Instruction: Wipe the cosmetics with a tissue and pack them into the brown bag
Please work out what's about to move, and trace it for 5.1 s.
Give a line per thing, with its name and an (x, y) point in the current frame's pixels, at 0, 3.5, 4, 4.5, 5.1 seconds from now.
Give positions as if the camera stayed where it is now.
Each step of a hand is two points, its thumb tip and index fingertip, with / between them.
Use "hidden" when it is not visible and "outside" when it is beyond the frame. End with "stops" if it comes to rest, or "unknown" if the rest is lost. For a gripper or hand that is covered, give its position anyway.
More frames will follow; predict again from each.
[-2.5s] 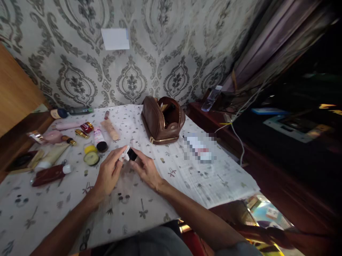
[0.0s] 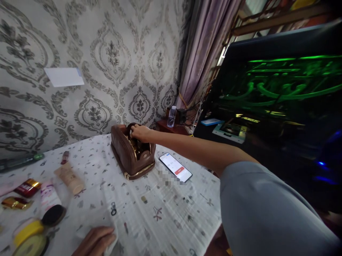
small black cosmetic case: (130, 129) hidden hidden (133, 126) (138, 131)
right hand: (138, 138)/(134, 137) (138, 133)/(135, 133) (139, 133)/(136, 134) (140, 132)/(138, 133) (140, 135)/(140, 128)

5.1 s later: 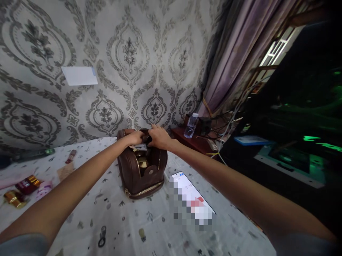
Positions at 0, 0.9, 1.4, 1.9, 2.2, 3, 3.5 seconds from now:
left hand: (143, 139)/(145, 140) (146, 140)/(146, 137) (147, 141)/(145, 140) (149, 141)/(146, 139) (150, 142)/(146, 138) (145, 145)/(147, 140) unknown

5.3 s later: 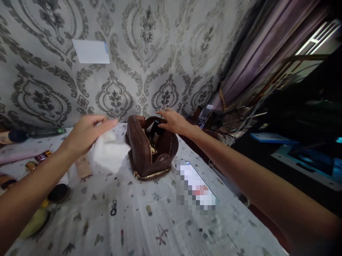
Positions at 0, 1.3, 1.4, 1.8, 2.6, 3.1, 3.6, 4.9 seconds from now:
white tissue: (111, 151) hidden hidden hidden hidden hidden (63, 255) (58, 237)
left hand: (118, 120)/(101, 133) (30, 234)/(31, 246) outside/(7, 238) outside (74, 230)/(75, 232) (71, 227)/(93, 208) (72, 228)/(88, 212) (70, 236)/(86, 211)
right hand: (159, 125)/(155, 114) (74, 230)/(76, 221) (74, 230)/(76, 224) (74, 230)/(75, 229) outside outside/(71, 240) (82, 235)/(96, 201) (71, 249)/(95, 207)

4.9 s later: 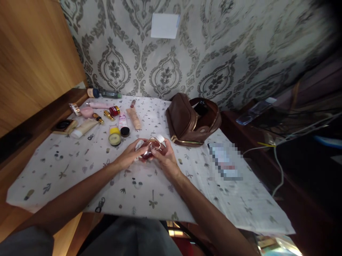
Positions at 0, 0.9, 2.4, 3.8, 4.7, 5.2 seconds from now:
white tissue: (139, 146) (129, 144) (140, 146) (140, 148) (140, 147) (137, 146)
dark red bottle with white cap: (151, 148) (142, 147) (148, 147) stops
left hand: (148, 146)/(150, 143) (135, 134)/(136, 138) (144, 148)/(145, 137) (137, 149)/(143, 150) (138, 148)/(144, 145) (135, 147)/(141, 145)
right hand: (151, 150)/(157, 140) (148, 153)/(151, 149) (151, 152)/(152, 148) (156, 146)/(159, 144) (152, 151)/(151, 148) (153, 151)/(153, 146)

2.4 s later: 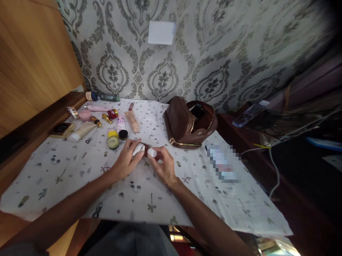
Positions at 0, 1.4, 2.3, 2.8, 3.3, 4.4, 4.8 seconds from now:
white tissue: (138, 149) (138, 151) (138, 150) (135, 149) (131, 147) (132, 146) (137, 151)
left hand: (142, 151)/(143, 140) (135, 152)/(141, 153) (136, 151)/(142, 148) (134, 150)/(139, 148) (134, 148)/(135, 145) (134, 148)/(136, 145) (137, 152)/(142, 148)
right hand: (149, 155)/(150, 151) (154, 148)/(157, 147) (150, 154)/(149, 151) (152, 154)/(151, 149) (153, 150)/(153, 148) stops

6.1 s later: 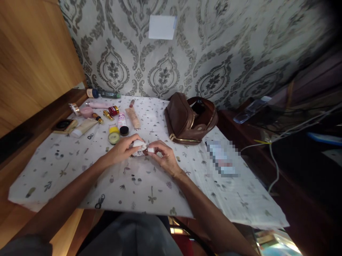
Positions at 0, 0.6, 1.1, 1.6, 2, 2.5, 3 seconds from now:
white tissue: (139, 146) (129, 137) (129, 139) (133, 141) (140, 144) (140, 142) (132, 139)
dark red bottle with white cap: (144, 151) (143, 146) (146, 141) (143, 146) (146, 150) (140, 149) (134, 147)
left hand: (143, 146)/(144, 145) (132, 136)/(131, 138) (133, 137)/(131, 139) (136, 140)/(134, 142) (144, 144)/(146, 144) (138, 144)/(144, 140) (132, 139)/(135, 135)
right hand: (148, 152)/(147, 149) (151, 146)/(153, 146) (152, 147)/(153, 145) (149, 151)/(148, 144) (146, 153)/(147, 145) (138, 146)/(141, 127) (127, 153)/(134, 129)

